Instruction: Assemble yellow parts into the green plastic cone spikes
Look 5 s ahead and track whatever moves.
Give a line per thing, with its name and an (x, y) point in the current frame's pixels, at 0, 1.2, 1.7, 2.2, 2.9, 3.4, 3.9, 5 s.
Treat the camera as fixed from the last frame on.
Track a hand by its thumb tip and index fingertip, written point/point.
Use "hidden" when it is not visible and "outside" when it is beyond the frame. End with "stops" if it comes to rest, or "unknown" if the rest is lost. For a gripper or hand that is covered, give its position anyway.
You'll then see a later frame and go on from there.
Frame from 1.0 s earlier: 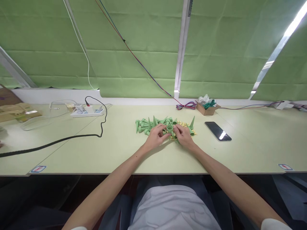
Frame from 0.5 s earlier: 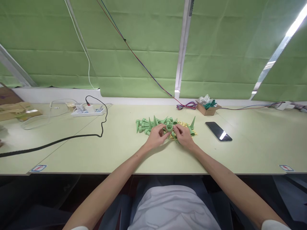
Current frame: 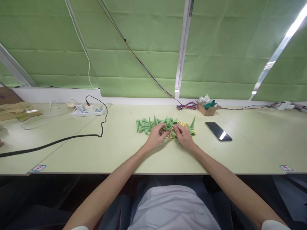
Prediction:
left hand: (171, 131)/(168, 130) (169, 126)/(171, 135) (168, 126)/(169, 136) (168, 128)/(166, 136) (170, 131)/(168, 134) (170, 131)/(168, 133) (171, 132)/(169, 132) (168, 125)/(169, 142)

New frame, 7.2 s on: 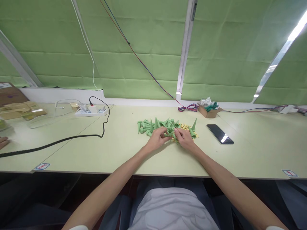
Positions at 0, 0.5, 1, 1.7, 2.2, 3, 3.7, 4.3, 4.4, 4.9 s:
left hand: (172, 138)/(165, 137) (171, 136)/(166, 137) (172, 133)/(170, 138) (171, 129)/(171, 136) (171, 131)/(168, 136) (172, 133)/(169, 135) (172, 133)/(171, 131) (167, 125)/(167, 138) (168, 126)/(169, 139) (169, 126)/(168, 142)

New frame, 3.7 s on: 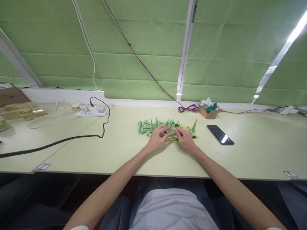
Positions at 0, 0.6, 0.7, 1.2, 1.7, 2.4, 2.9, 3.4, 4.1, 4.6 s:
left hand: (172, 133)/(172, 132) (168, 126)/(167, 138) (169, 126)/(170, 140) (169, 127)/(168, 143) (171, 130)/(171, 141) (174, 136)/(169, 140) (174, 137)/(167, 139) (173, 137)/(167, 138) (172, 137)/(165, 137) (174, 134)/(169, 138)

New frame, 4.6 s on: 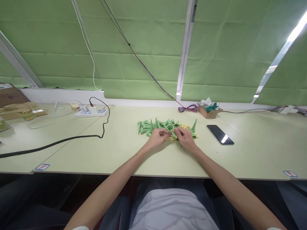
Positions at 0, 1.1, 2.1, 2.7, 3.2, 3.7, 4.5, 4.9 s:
green cone spike: (170, 129) (170, 133) (170, 132) (170, 131) (172, 129) (173, 134) stops
left hand: (173, 134)/(169, 138) (170, 129)/(170, 138) (172, 134)/(168, 135) (171, 134)/(171, 133) (169, 128)/(168, 132) (170, 128)/(171, 140) (172, 136)/(168, 140) (173, 138)/(168, 139)

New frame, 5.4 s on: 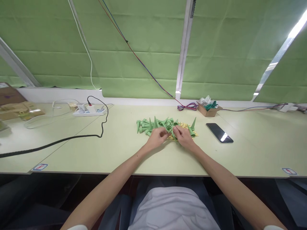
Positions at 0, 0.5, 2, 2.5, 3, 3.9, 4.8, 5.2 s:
green cone spike: (169, 129) (167, 130) (170, 131) (170, 129) (170, 130) (171, 136) (169, 130) (169, 129)
left hand: (171, 134)/(166, 137) (167, 123)/(168, 137) (172, 133)/(168, 134) (172, 131)/(169, 129) (169, 126)/(169, 138) (173, 134)/(165, 137) (173, 133)/(171, 133) (173, 133)/(166, 135)

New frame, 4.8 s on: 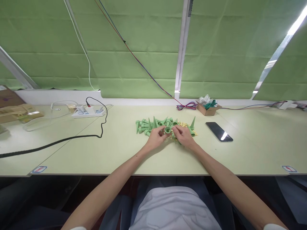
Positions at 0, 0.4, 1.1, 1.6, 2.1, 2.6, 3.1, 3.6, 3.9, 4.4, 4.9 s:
green cone spike: (168, 130) (168, 129) (170, 130) (169, 133) (169, 133) (170, 132) (171, 129) (171, 132) (172, 135) (172, 136) (170, 129)
left hand: (172, 133)/(170, 133) (172, 133)/(165, 136) (169, 132)/(169, 128) (170, 127)/(169, 136) (170, 132)/(166, 137) (171, 133)/(166, 138) (166, 126)/(167, 133) (169, 128)/(170, 138) (170, 130)/(168, 138) (172, 135)/(169, 135) (172, 134)/(170, 128)

